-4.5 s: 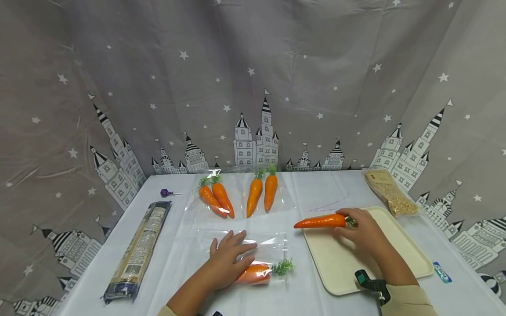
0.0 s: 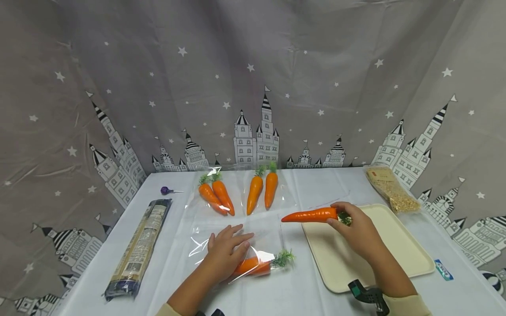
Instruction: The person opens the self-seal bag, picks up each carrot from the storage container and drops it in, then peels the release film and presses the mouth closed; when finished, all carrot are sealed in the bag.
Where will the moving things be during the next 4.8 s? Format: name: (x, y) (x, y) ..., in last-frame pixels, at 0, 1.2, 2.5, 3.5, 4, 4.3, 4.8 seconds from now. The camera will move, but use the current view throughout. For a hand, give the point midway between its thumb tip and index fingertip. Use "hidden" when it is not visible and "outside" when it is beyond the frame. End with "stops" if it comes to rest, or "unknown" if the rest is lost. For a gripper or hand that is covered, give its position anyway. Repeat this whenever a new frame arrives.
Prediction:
orange toy carrot: (313, 215) (283, 237) (256, 251) (253, 249) (253, 249) (249, 256) (250, 257)
orange toy carrot: (251, 267) (251, 267) (251, 267) (257, 267) (250, 273) (258, 273) (260, 272)
clear self-seal plastic bag: (237, 253) (237, 252) (236, 254) (231, 261) (233, 269) (242, 270) (244, 270)
left hand: (242, 239) (242, 239) (243, 240) (246, 246) (235, 241) (224, 241) (218, 231)
right hand: (320, 211) (288, 231) (257, 248) (257, 274) (267, 260) (273, 247) (274, 240)

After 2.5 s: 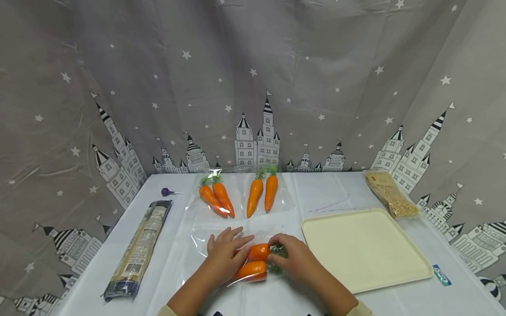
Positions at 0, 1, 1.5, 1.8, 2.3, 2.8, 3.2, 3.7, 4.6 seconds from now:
orange toy carrot: (249, 271) (257, 270) (250, 275) (257, 275) (260, 275) (260, 272) (272, 268) (282, 253) (277, 248)
clear self-seal plastic bag: (236, 256) (231, 262) (233, 271) (242, 272) (243, 272) (247, 268) (257, 262) (261, 252) (266, 237)
left hand: (244, 242) (246, 248) (235, 243) (224, 243) (218, 233) (233, 231) (232, 224) (228, 218) (224, 214)
right hand: (257, 251) (257, 276) (266, 262) (273, 249) (274, 243) (277, 239) (285, 227) (296, 214) (303, 207)

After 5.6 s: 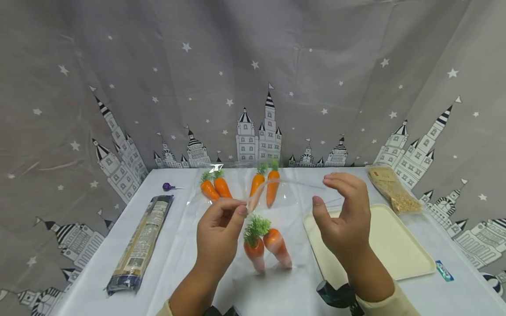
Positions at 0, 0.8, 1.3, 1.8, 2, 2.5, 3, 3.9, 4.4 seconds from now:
clear self-seal plastic bag: (270, 231) (267, 242) (266, 243) (266, 243) (266, 243) (266, 244) (266, 244) (272, 233) (273, 235)
thin clear release film strip: hidden hidden hidden hidden hidden hidden (262, 209) (276, 200) (285, 191)
left hand: (237, 205) (247, 204) (249, 206) (250, 208) (250, 209) (250, 213) (250, 214) (245, 209) (240, 204)
right hand: (309, 188) (246, 203) (249, 203) (250, 206) (252, 207) (256, 207) (258, 205) (284, 184) (302, 174)

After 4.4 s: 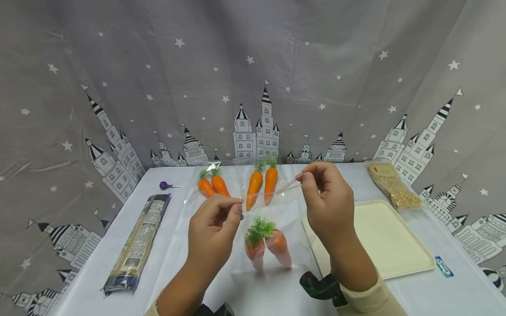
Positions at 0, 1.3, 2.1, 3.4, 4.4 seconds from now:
orange toy carrot: (255, 250) (245, 255) (242, 257) (237, 261) (235, 261)
orange toy carrot: (278, 247) (269, 249) (266, 249) (262, 250) (261, 250)
clear self-seal plastic bag: (267, 235) (261, 237) (259, 238) (255, 238) (254, 238)
thin clear release film strip: (280, 190) (318, 175) (332, 173) (335, 192) (329, 200)
left hand: (233, 204) (219, 205) (215, 207) stops
right hand: (297, 172) (346, 153) (360, 157) (354, 168) (348, 191)

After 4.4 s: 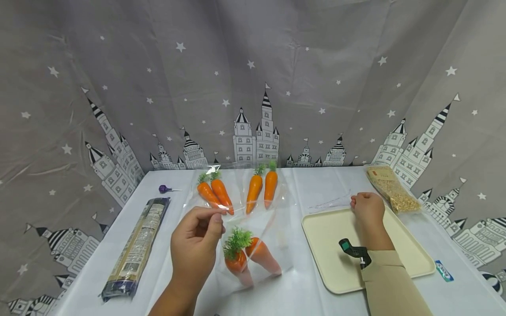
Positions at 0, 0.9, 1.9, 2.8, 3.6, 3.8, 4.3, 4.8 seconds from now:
orange toy carrot: (237, 265) (237, 265) (238, 266) (235, 264) (237, 257) (237, 258) (237, 254) (239, 252)
left hand: (213, 212) (215, 213) (215, 213) (207, 212) (201, 203) (201, 205) (196, 206) (196, 206)
right hand: (348, 194) (349, 193) (331, 173) (272, 200) (280, 199) (276, 201) (281, 196) (284, 196)

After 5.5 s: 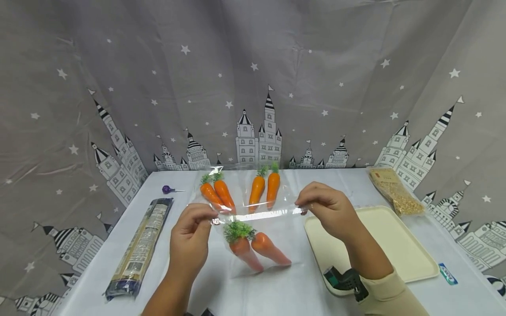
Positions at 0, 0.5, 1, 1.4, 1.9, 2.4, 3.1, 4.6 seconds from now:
left hand: (204, 214) (210, 213) (216, 211) (211, 205) (218, 208) (224, 216) (223, 219) (220, 215)
right hand: (293, 204) (296, 204) (298, 206) (298, 203) (298, 197) (260, 205) (229, 221) (292, 207)

